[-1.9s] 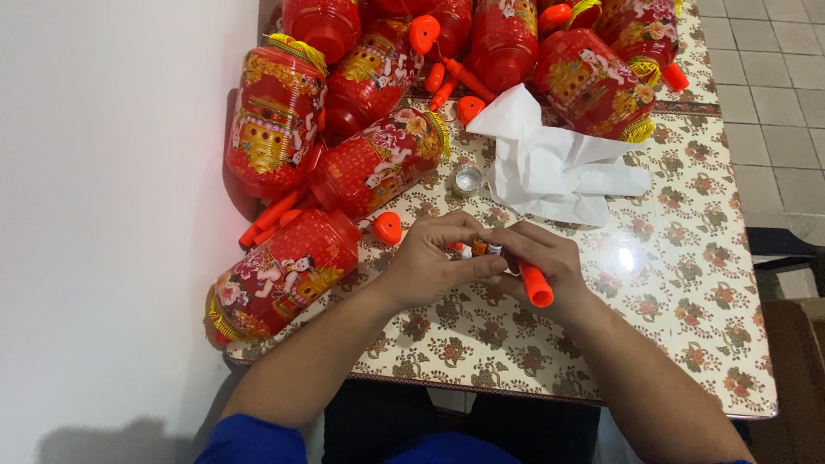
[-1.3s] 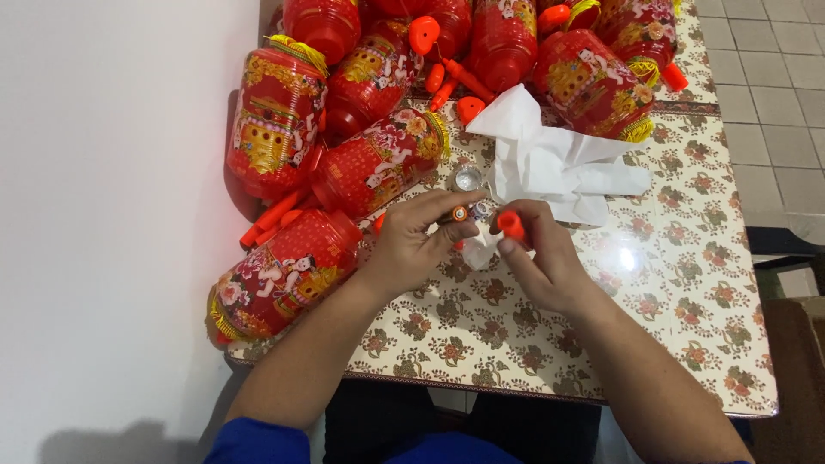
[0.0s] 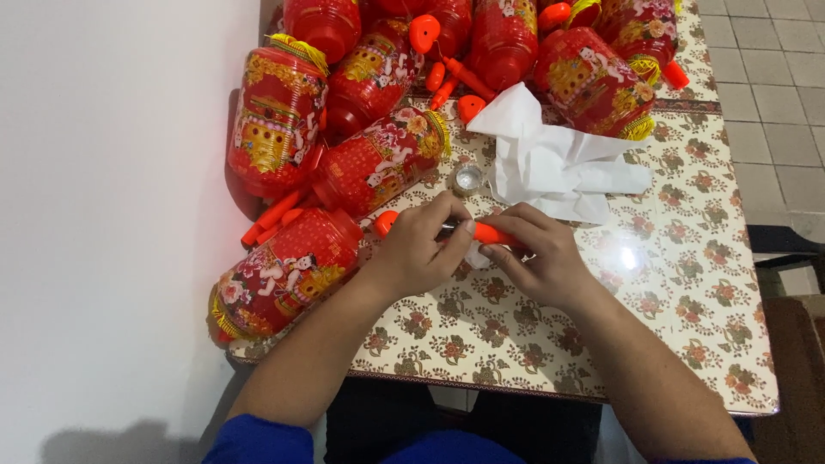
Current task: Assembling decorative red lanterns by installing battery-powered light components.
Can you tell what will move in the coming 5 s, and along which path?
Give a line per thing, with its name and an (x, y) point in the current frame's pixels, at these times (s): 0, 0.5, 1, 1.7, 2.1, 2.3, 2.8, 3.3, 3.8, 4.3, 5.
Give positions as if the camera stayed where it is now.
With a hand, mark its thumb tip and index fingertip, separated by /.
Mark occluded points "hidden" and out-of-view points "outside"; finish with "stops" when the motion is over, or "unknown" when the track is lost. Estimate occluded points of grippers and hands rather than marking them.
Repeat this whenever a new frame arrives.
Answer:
orange-red handle tube: (498, 235) (495, 236) (506, 226) (508, 216) (511, 226) (508, 230) (516, 241) (517, 243) (511, 252) stops
small batteries: (452, 227) (465, 231) (488, 218) (489, 210) hidden hidden hidden hidden hidden hidden hidden
orange-red handle cap with wire: hidden hidden (459, 241) (464, 211) (477, 223) (477, 227) (479, 236) (480, 240) (468, 250) stops
left hand: (471, 227)/(466, 225) (456, 247)/(489, 208) (449, 262)/(459, 237) (468, 223)/(475, 199) (475, 226)/(479, 211) (481, 232)/(483, 218) (478, 244)/(482, 233) (475, 249)/(477, 240) (474, 258)/(467, 254) (473, 263)/(466, 259) (474, 262)/(467, 261)
right hand: (483, 243)/(478, 221) (481, 242)/(479, 221) (499, 235)/(492, 220) (503, 222)/(495, 204) (491, 234)/(489, 211) (494, 232)/(491, 214) (493, 249)/(504, 226) (496, 253)/(511, 236) (489, 257)/(493, 246) (485, 273)/(493, 246) (487, 274)/(500, 245)

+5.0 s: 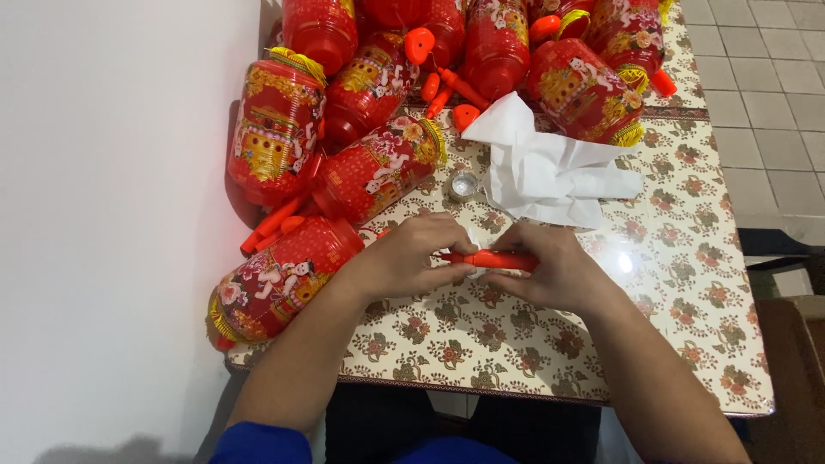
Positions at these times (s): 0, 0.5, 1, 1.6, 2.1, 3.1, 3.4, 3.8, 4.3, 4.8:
red lantern with yellow tassel: (286, 281) (286, 281) (286, 281) (286, 281) (286, 281) (353, 289) (437, 259) (457, 260) (449, 258) (451, 261)
orange-red handle tube: (509, 260) (508, 259) (507, 257) (501, 257) (500, 258) (540, 226) (555, 254) (535, 242) (525, 244) (526, 243)
orange-red handle cap with wire: (468, 259) (468, 257) (470, 256) (471, 255) (474, 257) (532, 214) (564, 216) (541, 209) (528, 211) (529, 213)
left hand: (471, 267)/(464, 266) (471, 266)/(467, 260) (473, 265)/(468, 259) (475, 265)/(473, 260) (476, 266)/(469, 262) (379, 343)/(321, 234) (425, 273)/(413, 163) (415, 227)/(472, 205) (406, 219)/(470, 213) (407, 224)/(466, 213)
right hand: (484, 279)/(496, 250) (483, 271)/(489, 252) (484, 264)/(489, 252) (483, 258)/(486, 255) (482, 261)/(481, 256) (536, 240)/(519, 244) (573, 243)/(528, 245) (544, 236)/(510, 239) (529, 245)/(498, 245) (534, 247)/(498, 254)

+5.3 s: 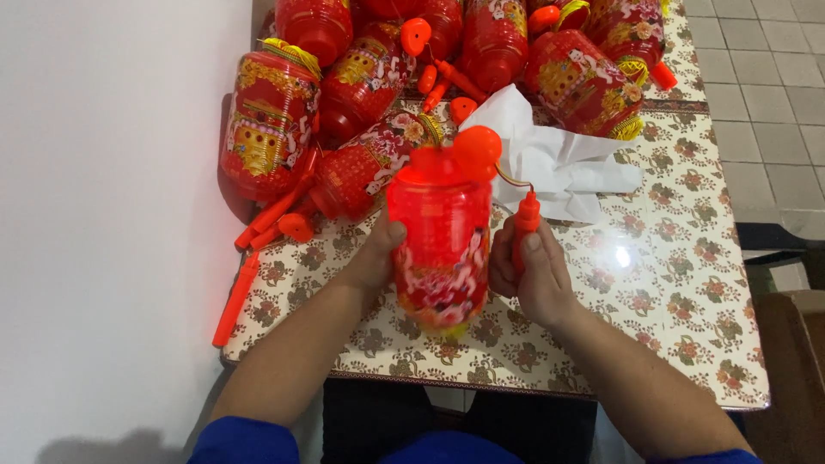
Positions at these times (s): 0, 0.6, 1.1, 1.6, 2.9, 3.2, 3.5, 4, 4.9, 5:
left hand: (407, 224)/(448, 179) (421, 230)/(449, 179) (437, 245)/(453, 176) stops

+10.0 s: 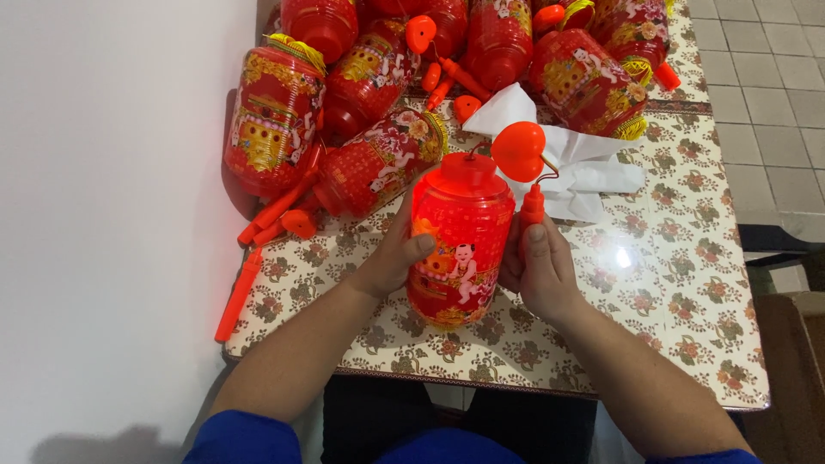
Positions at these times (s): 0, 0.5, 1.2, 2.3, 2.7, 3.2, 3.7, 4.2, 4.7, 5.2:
red lantern with yellow tassel: (460, 240) (461, 240) (460, 240) (335, 263) (308, 268) stops
orange-red handle tube: (531, 224) (533, 226) (531, 225) (526, 251) (511, 262) (506, 259) (495, 257) (503, 258) (497, 252) (498, 253)
orange-red handle cap with wire: (535, 197) (537, 197) (535, 198) (496, 246) hidden hidden hidden hidden hidden hidden
left hand: (442, 246)/(452, 164) (442, 247)/(450, 164) (444, 247)/(446, 169) (391, 303)/(378, 200) (512, 268)/(486, 253) (474, 235)/(456, 252) (468, 232)/(455, 254) (470, 231)/(455, 252) (461, 227)/(450, 250) (461, 226)/(450, 251)
right hand: (537, 228)/(502, 247) (538, 227)/(508, 238) (539, 228)/(504, 246) (514, 263)/(512, 273) (501, 262)/(492, 270) (482, 267)/(474, 251) (488, 252)/(485, 271) (486, 266)/(488, 251) (476, 262)/(474, 245) (477, 256)/(477, 251)

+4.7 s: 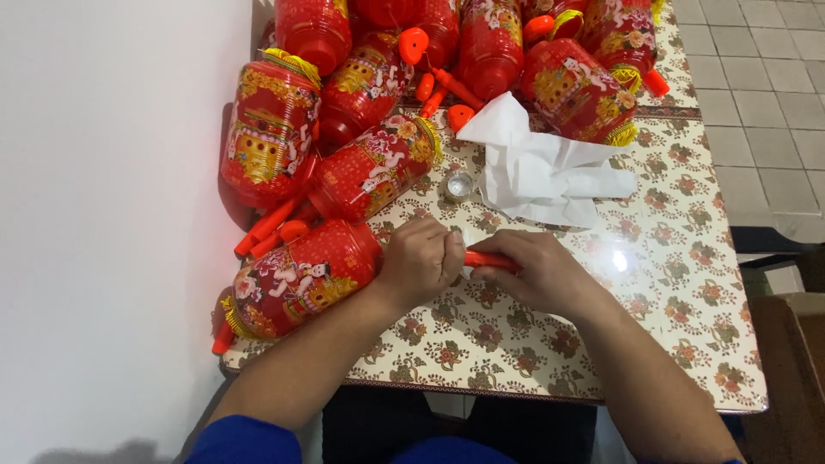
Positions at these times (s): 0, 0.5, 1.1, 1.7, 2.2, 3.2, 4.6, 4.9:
orange-red handle tube: (494, 260) (494, 261) (488, 262) (492, 260) (489, 259) (493, 252) (552, 221) (569, 207)
small batteries: hidden hidden hidden hidden hidden hidden (488, 243) (477, 225)
left hand: (457, 236)/(447, 259) (457, 235)/(447, 259) (459, 236)/(450, 260) (455, 233)/(446, 263) (460, 231)/(449, 260) (459, 225)/(452, 254) (477, 247)/(484, 242) (468, 230)/(475, 223)
right hand: (473, 271)/(471, 253) (474, 265)/(473, 259) (477, 261)/(475, 263) (477, 262)/(472, 253) (476, 265)/(472, 256) (486, 263)/(480, 246) (556, 224)/(599, 182) (562, 217)/(552, 187)

